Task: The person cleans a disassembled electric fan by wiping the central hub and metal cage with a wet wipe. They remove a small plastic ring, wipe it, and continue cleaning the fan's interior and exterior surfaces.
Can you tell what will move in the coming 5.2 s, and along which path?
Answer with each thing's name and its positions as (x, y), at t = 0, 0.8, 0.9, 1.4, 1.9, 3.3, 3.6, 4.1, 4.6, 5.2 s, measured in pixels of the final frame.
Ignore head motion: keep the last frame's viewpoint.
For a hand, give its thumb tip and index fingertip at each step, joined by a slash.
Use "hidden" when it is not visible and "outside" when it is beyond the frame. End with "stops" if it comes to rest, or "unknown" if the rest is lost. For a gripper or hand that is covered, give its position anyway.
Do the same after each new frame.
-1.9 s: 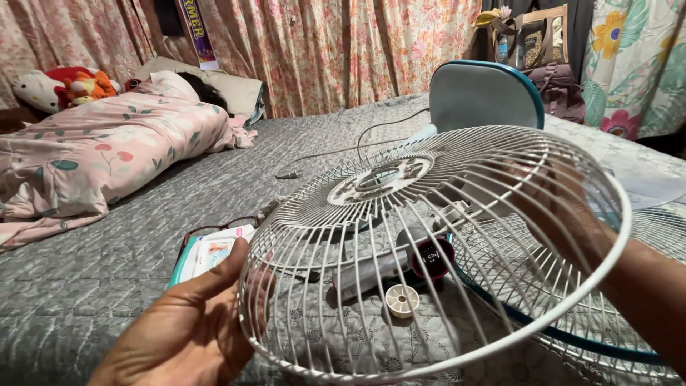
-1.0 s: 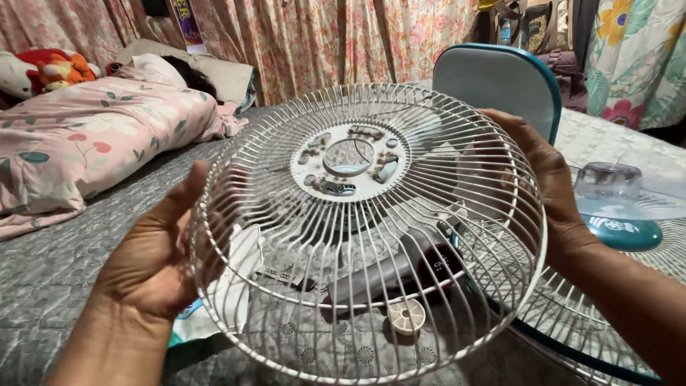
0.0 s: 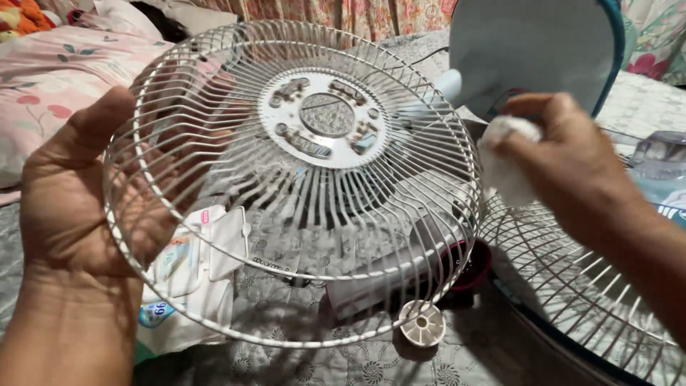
white wire fan grille: (313, 150) (368, 181) (367, 185) (361, 188) (360, 194) (357, 205) stops
crumpled white wet wipe: (506, 159) (504, 162) (504, 162) (431, 161) (455, 160) (451, 194) (469, 176) (433, 117) (408, 131) (404, 130)
left hand: (111, 91)/(165, 80) (201, 148)/(244, 107) (208, 150)/(240, 123) (198, 151)/(235, 123) (195, 162)/(235, 119) (198, 166)/(248, 140) (199, 169)/(238, 130) (203, 173)/(241, 127) (198, 174)/(239, 133) (205, 175)/(241, 125)
right hand: (501, 137)/(511, 115) (454, 135)/(453, 108) (444, 151)/(445, 118) (449, 175)/(430, 155) (464, 179)/(459, 164) (458, 221)/(453, 199) (483, 195)/(477, 185) (441, 129)/(443, 114) (423, 140)/(423, 129) (419, 140)/(419, 128)

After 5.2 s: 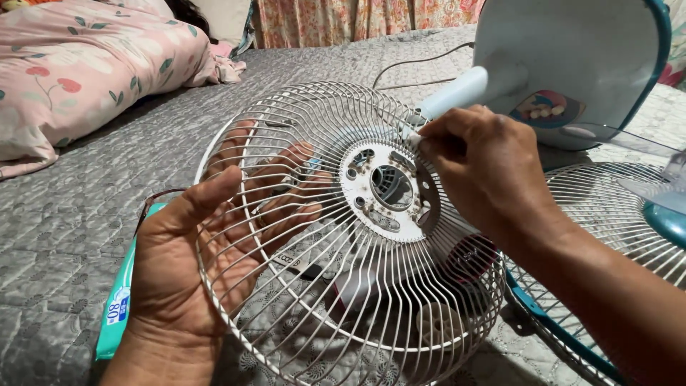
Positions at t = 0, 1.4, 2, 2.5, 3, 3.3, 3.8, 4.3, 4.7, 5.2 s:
crumpled white wet wipe: (414, 137) (407, 110) (392, 97) (381, 111) (348, 74) (352, 89) (348, 93) (342, 123) (340, 100) (329, 131)
left hand: (222, 175)/(257, 127) (216, 173)/(252, 126) (216, 169)/(255, 127) (219, 164)/(259, 121) (220, 158)/(260, 114) (221, 158)/(263, 111) (224, 153)/(265, 106) (223, 156)/(266, 107) (224, 157)/(265, 110) (225, 152)/(263, 112)
right hand: (429, 148)/(428, 136) (407, 122)/(408, 122) (407, 103)/(407, 93) (391, 123)/(388, 114) (354, 93)/(357, 83) (355, 102)/(355, 97) (366, 101)/(363, 97) (350, 127)/(348, 127) (366, 112)/(363, 111) (342, 141)/(340, 145)

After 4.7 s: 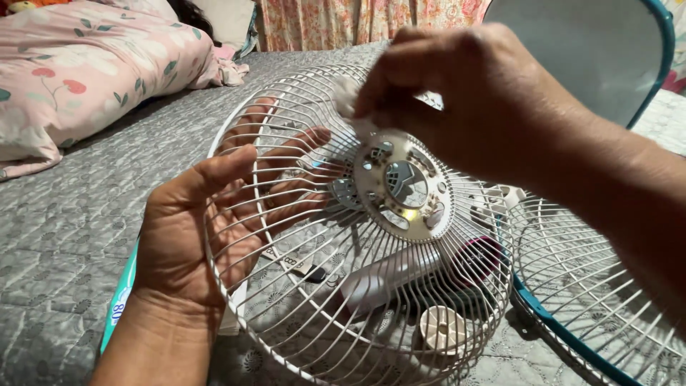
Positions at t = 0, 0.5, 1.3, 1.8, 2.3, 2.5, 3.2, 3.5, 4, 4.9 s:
crumpled white wet wipe: (347, 100) (336, 130) (373, 94) (353, 100) (341, 150) (347, 151) (344, 173) (331, 180) (354, 195) (342, 226)
left hand: (234, 155)/(273, 109) (234, 151)/(271, 112) (235, 157)/(272, 108) (234, 151)/(272, 111) (237, 150)/(275, 122) (236, 154)/(275, 128) (240, 160)/(270, 137) (240, 156)/(264, 142) (233, 152)/(272, 125) (230, 153)/(271, 128)
right hand: (372, 111)/(369, 111) (349, 140)/(347, 144) (382, 107)/(380, 104) (373, 117)/(375, 112) (344, 155)/(347, 159) (354, 156)/(352, 160) (348, 179)/(346, 183) (345, 202)/(342, 202) (357, 212)/(354, 205) (368, 261)/(355, 252)

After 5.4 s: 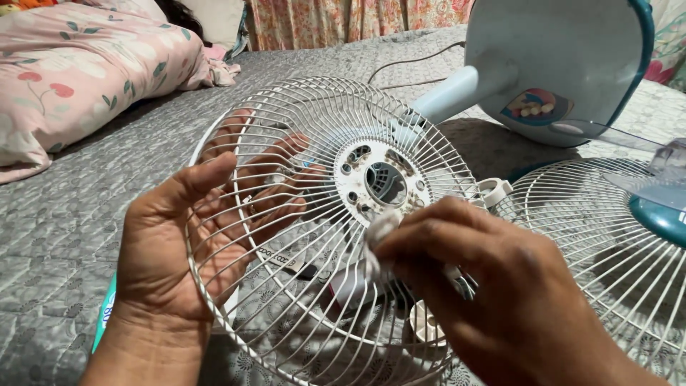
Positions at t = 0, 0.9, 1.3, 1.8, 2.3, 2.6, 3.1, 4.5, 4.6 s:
crumpled white wet wipe: (379, 241) (392, 201) (374, 176) (403, 206) (456, 195) (427, 184) (424, 203) (458, 204) (460, 202)
left hand: (212, 159)/(251, 120) (206, 157)/(255, 125) (212, 157)/(256, 121) (212, 164)/(257, 139) (210, 160)/(254, 127) (212, 163)/(253, 138) (209, 164)/(254, 129) stops
right hand: (394, 276)/(383, 264) (414, 230)/(400, 220) (389, 205)/(368, 187) (418, 238)/(397, 226) (482, 207)/(462, 199) (448, 195)/(433, 190) (438, 220)/(423, 221) (482, 178)/(468, 160) (473, 176)/(453, 163)

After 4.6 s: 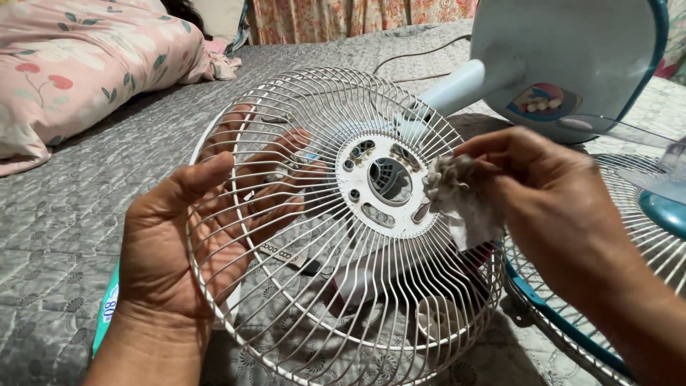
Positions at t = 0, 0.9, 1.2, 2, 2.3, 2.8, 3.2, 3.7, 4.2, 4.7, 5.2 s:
crumpled white wet wipe: (462, 199) (388, 145) (410, 165) (429, 174) (418, 186) (394, 143) (369, 166) (382, 158) (387, 132) (365, 138) (425, 148)
left hand: (210, 162)/(252, 119) (208, 164)/(248, 122) (208, 165)/(250, 118) (210, 163)/(254, 125) (206, 163)/(257, 134) (208, 162)/(250, 121) (207, 163)/(248, 114) (205, 163)/(249, 117) (208, 160)/(257, 108) (207, 160)/(254, 110) (204, 164)/(249, 117)
right hand: (476, 173)/(455, 160) (398, 154)/(392, 142) (429, 180)/(411, 170) (448, 183)/(441, 177) (434, 194)/(431, 191) (412, 158)/(409, 152) (382, 187)/(380, 180) (409, 163)/(393, 161) (400, 137)/(398, 134) (372, 133)/(378, 139) (432, 138)/(409, 139)

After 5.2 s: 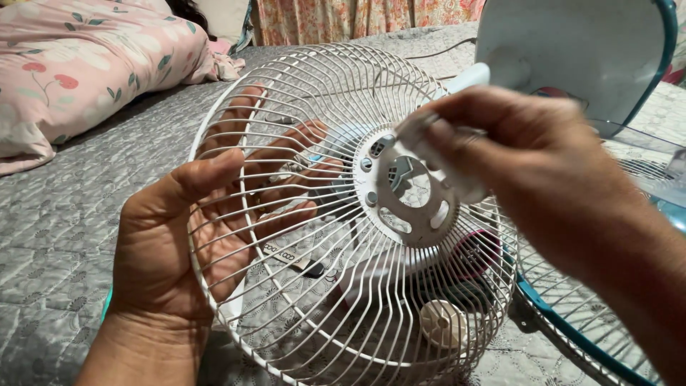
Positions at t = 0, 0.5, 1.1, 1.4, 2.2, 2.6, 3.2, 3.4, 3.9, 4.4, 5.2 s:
crumpled white wet wipe: (434, 148) (399, 133) (408, 153) (350, 156) (383, 133) (384, 121) (511, 125) (471, 107) (447, 137) (431, 166) (431, 155)
left hand: (214, 160)/(258, 115) (213, 157)/(256, 107) (215, 159)/(260, 115) (224, 154)/(265, 109) (221, 155)/(263, 101) (221, 151)/(269, 111) (216, 158)/(258, 114) (219, 158)/(261, 114) (218, 161)/(258, 110) (222, 161)/(263, 122) (220, 160)/(266, 143)
right hand: (442, 138)/(418, 138) (407, 135)/(403, 124) (413, 130)/(396, 124) (370, 170)/(362, 169) (398, 134)/(386, 124) (391, 113)/(400, 116) (533, 122)/(502, 92) (508, 109)/(494, 88) (453, 127)/(456, 121) (437, 158)/(443, 148) (444, 168)/(449, 153)

